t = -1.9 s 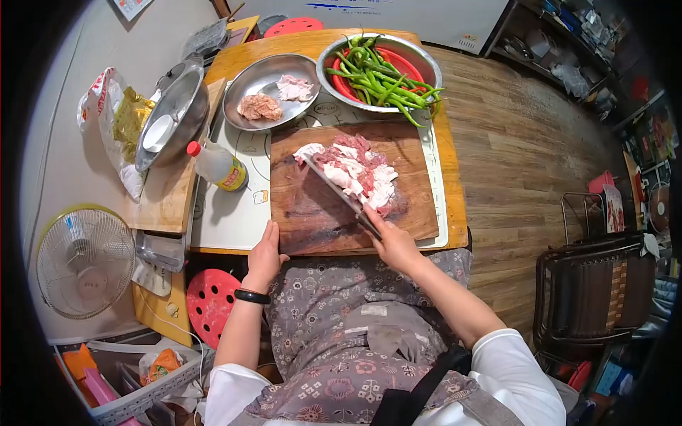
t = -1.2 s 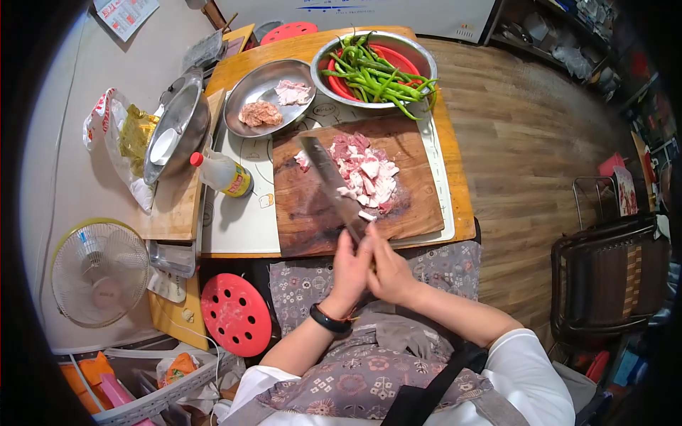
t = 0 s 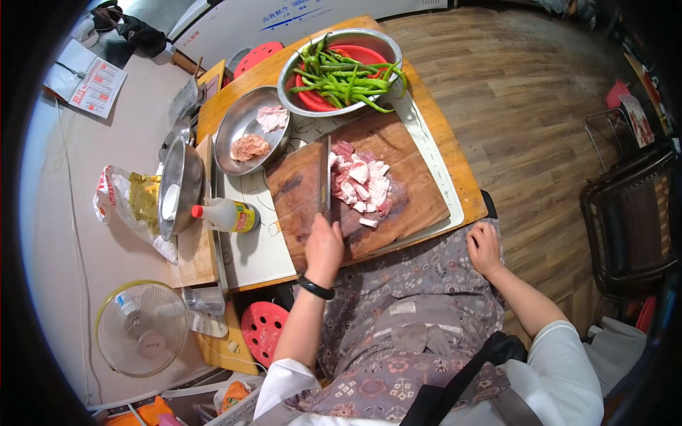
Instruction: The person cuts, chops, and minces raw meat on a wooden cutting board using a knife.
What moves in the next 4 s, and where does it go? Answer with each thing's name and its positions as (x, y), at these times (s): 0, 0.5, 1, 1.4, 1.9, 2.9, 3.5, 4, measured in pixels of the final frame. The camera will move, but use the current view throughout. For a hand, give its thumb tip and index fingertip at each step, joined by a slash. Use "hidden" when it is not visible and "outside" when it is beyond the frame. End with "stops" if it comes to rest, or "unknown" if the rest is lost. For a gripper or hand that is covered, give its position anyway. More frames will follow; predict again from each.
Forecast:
steel cleaver with wooden handle: (326, 186) (342, 195) (354, 176) (331, 171) (352, 173) (328, 158) (341, 150) (353, 166)
left hand: (336, 224)/(322, 216) (386, 261)/(373, 236) (304, 253)/(291, 240) (309, 251)/(295, 236) (316, 251)/(299, 232) stops
right hand: (469, 239)/(471, 238) (364, 228)/(362, 231) (386, 205)/(378, 175) (373, 205)/(355, 173) (393, 206)/(380, 181) (369, 200)/(369, 176) (373, 204)/(375, 182) (389, 199)/(393, 181)

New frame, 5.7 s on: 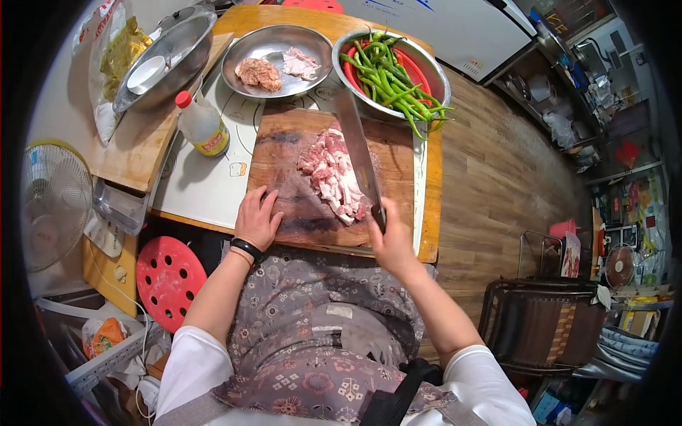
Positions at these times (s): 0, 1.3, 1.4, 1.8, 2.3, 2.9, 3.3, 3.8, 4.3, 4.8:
steel cleaver with wooden handle: (359, 152) (408, 190) (410, 196) (404, 209) (406, 212) (412, 209) (413, 209) (404, 215) (406, 203) (391, 160)
left hand: (279, 215)/(273, 193) (288, 214)/(284, 193) (317, 231)/(316, 217) (363, 279)/(362, 266) (366, 271)/(364, 252) (394, 311)/(400, 274) (386, 316)/(396, 296) (365, 283)/(375, 268) (273, 225)/(271, 218) (264, 207)/(264, 194)
right hand: (363, 220)/(371, 201) (414, 224)/(402, 225) (413, 231)/(401, 230) (407, 244)/(394, 242) (410, 244)/(396, 242) (414, 246)/(405, 243) (416, 246)/(405, 242) (407, 257)/(393, 254) (416, 232)/(412, 234) (408, 184)/(403, 187)

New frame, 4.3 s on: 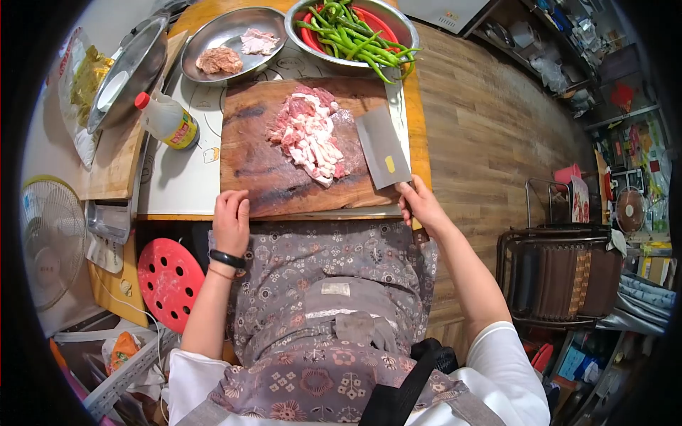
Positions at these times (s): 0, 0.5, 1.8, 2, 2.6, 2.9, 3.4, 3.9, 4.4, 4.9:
steel cleaver with wooden handle: (385, 153) (362, 112) (332, 109) (315, 111) (295, 113) (303, 98) (321, 116) (334, 117) (322, 103) (314, 97)
left hand: (246, 201)/(244, 194) (237, 186)/(235, 173) stops
right hand: (400, 184)/(398, 187) (384, 135)/(381, 139) (349, 174)/(357, 141) (337, 165)/(341, 143) (317, 157)/(323, 141) (325, 149)/(332, 136) (342, 153)/(346, 144) (349, 151)/(356, 145) (333, 148)/(341, 139) (325, 152)/(333, 138)

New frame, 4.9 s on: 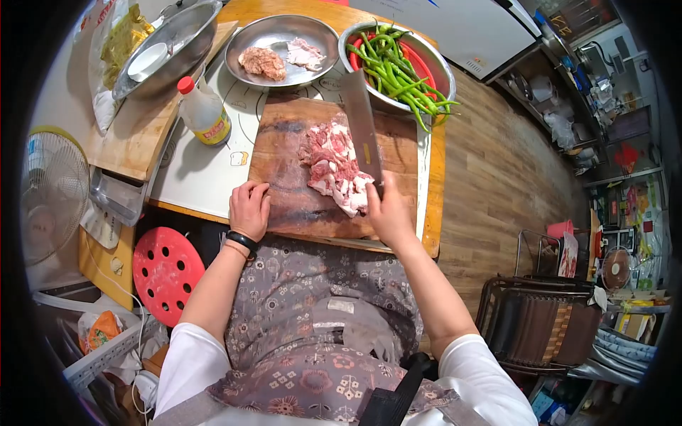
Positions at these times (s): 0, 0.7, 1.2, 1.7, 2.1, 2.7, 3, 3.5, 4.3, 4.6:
steel cleaver with wooden handle: (363, 132) (381, 151) (376, 154) (347, 142) (359, 148) (393, 139) (402, 137) (380, 134) (347, 141) (350, 133)
right hand: (363, 187)/(371, 175) (389, 192)/(393, 182) (385, 193)/(390, 182) (358, 192)/(364, 178) (372, 186)/(379, 173) (392, 192)/(399, 185) (400, 186)/(406, 182) (388, 185)/(394, 171) (362, 190)/(368, 175) (357, 192)/(364, 178)

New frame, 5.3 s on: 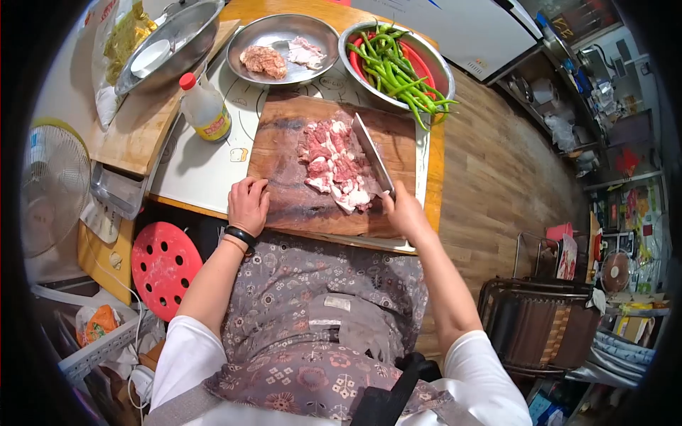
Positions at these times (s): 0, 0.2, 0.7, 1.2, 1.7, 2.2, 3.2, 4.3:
steel cleaver with wooden handle: (374, 157) (395, 141) (380, 124) (375, 131) (366, 144) (369, 155) (371, 156) (402, 212)
right hand: (385, 195)/(392, 185) (395, 187)/(404, 177) (378, 176)/(385, 169) (379, 185)/(386, 177) (379, 183)/(384, 169) (381, 192)/(386, 178) (379, 192)/(385, 182) (400, 243)/(397, 246)

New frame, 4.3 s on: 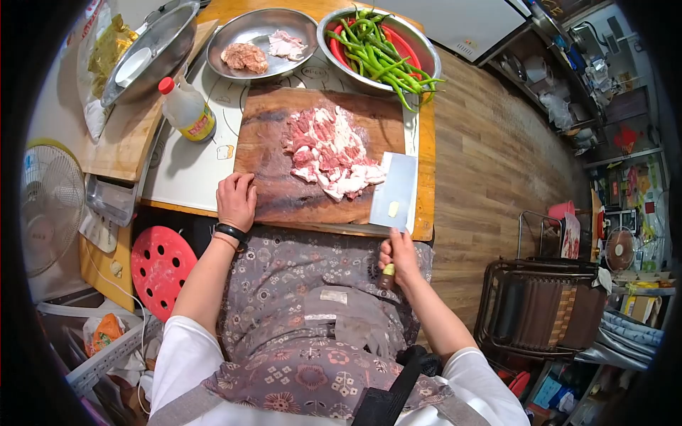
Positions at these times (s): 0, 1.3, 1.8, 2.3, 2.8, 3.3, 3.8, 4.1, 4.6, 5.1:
steel cleaver with wooden handle: (393, 196) (338, 123) (355, 145) (358, 145) (338, 128) (345, 113) (358, 119) (369, 122) (346, 130) (367, 140)
right hand: (393, 228)/(391, 232) (354, 178)/(361, 165) (369, 182)/(375, 174) (368, 182)/(373, 170) (346, 185)/(353, 174) (352, 170)/(358, 159) (365, 175)/(372, 168) (376, 172)/(384, 165) (360, 174)/(367, 164) (379, 181)/(385, 173)

